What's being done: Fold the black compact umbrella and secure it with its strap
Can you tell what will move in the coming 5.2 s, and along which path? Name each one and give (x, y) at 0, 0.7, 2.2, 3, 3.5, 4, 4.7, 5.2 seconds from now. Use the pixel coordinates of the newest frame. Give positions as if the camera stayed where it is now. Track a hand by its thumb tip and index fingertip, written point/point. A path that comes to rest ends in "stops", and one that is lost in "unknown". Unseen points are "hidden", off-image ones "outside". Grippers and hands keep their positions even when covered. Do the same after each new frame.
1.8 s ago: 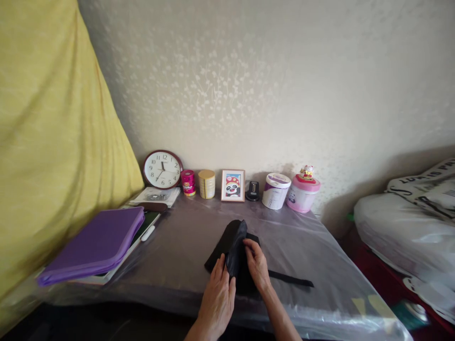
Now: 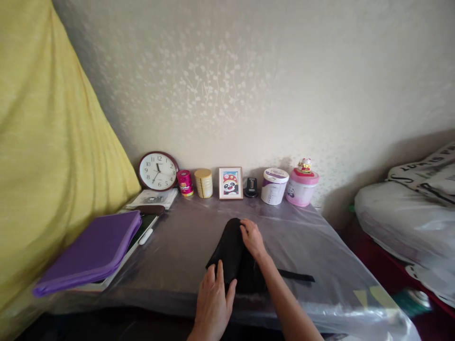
left hand: (230, 279)/(220, 261) (230, 281)/(218, 261) (228, 279)/(229, 265) (227, 286)/(229, 257) (228, 282)/(228, 255) (228, 282)/(225, 254) (232, 280)/(224, 256) (227, 277)/(227, 253)
right hand: (242, 228)/(238, 224) (257, 241)/(255, 242) (223, 240)/(222, 233) (225, 229)/(220, 233) (258, 230)/(253, 231) (251, 242)/(250, 240) (231, 239)/(232, 231) (227, 248)/(222, 241)

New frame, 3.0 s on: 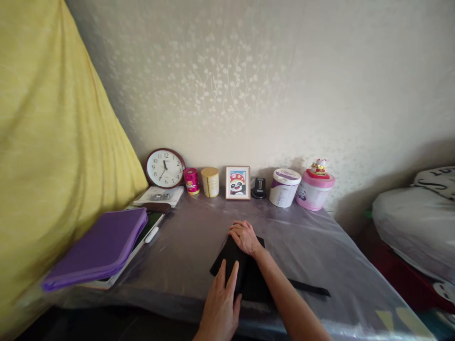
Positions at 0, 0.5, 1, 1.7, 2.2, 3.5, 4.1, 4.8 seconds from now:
left hand: (234, 294)/(236, 264) (235, 291)/(235, 262) (235, 291)/(232, 260) (240, 288)/(231, 262) (234, 285)/(235, 260) (234, 286)/(226, 263) stops
right hand: (232, 233)/(227, 237) (267, 236)/(262, 235) (259, 248)/(258, 245) (238, 244)/(239, 235) (235, 254)/(229, 246) (261, 228)/(256, 224) (253, 245)/(249, 240) (249, 250)/(243, 242)

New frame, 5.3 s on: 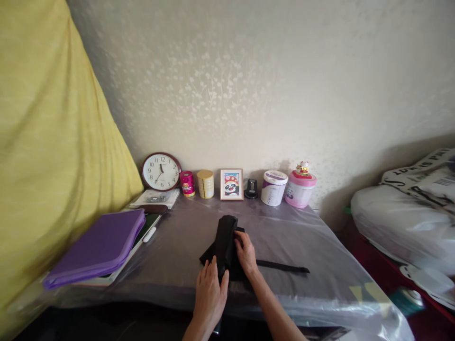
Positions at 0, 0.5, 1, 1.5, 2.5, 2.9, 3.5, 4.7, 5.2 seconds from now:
left hand: (225, 272)/(216, 257) (224, 273)/(217, 261) (222, 271)/(220, 249) (225, 271)/(221, 251) (229, 238)/(237, 237) (223, 240)/(225, 229) (219, 245)/(220, 234) stops
right hand: (238, 240)/(234, 232) (226, 239)/(222, 230) (218, 234)/(214, 231) (236, 219)/(232, 215) (219, 263)/(211, 255) (247, 251)/(246, 242) (244, 246)/(239, 240) (235, 268)/(231, 250) (234, 269)/(230, 250)

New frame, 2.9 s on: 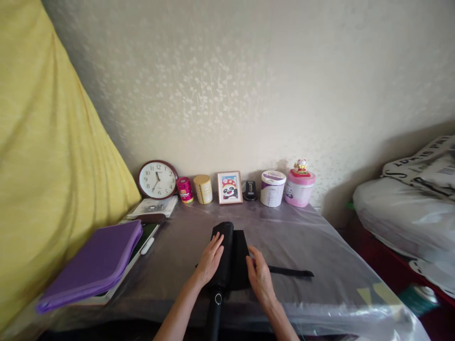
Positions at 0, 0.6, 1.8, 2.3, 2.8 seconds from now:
right hand: (248, 258)/(245, 248) (243, 252)/(238, 246) (236, 276)/(230, 258) (235, 277)/(230, 257) (236, 271)/(229, 257)

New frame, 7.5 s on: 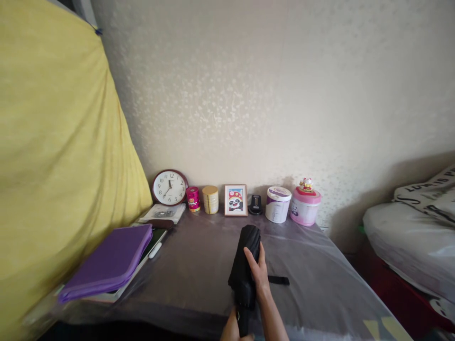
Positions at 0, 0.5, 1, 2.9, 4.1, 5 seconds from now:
black compact umbrella: (245, 265) (249, 266) (246, 269) (245, 276) (247, 275) (240, 277)
left hand: (252, 336)/(246, 308) (255, 331)/(256, 325) (248, 331)/(248, 315) (249, 336)/(253, 330) (241, 289)/(253, 303) (232, 311)/(228, 272)
right hand: (247, 248)/(259, 242) (254, 249)/(254, 245) (247, 251)/(257, 244) (246, 255)/(246, 254) (252, 255)/(243, 262) (240, 263)/(249, 252)

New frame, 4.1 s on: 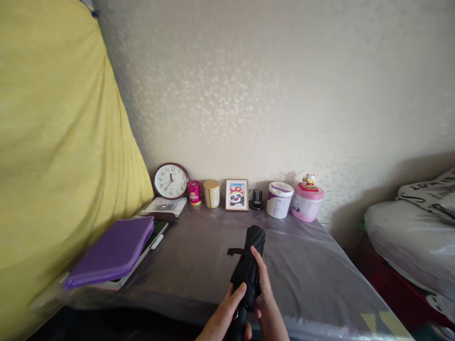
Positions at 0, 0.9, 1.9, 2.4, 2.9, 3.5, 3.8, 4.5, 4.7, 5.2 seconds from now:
left hand: (243, 282)/(254, 295) (233, 302)/(229, 265) (228, 301)/(236, 269) (226, 302)/(232, 270) (225, 304)/(228, 268) (226, 308)/(232, 271) (226, 308)/(231, 271) (221, 310)/(230, 272) (218, 309)/(230, 271) (216, 309)/(228, 270)
right hand: (253, 249)/(244, 256) (241, 257)/(251, 246) (239, 258)/(238, 262) (237, 257)/(235, 263) (251, 252)/(249, 252) (235, 257)/(230, 254) (234, 257)/(229, 256) (234, 254)/(231, 259) (243, 258)/(241, 263) (280, 270)/(277, 268)

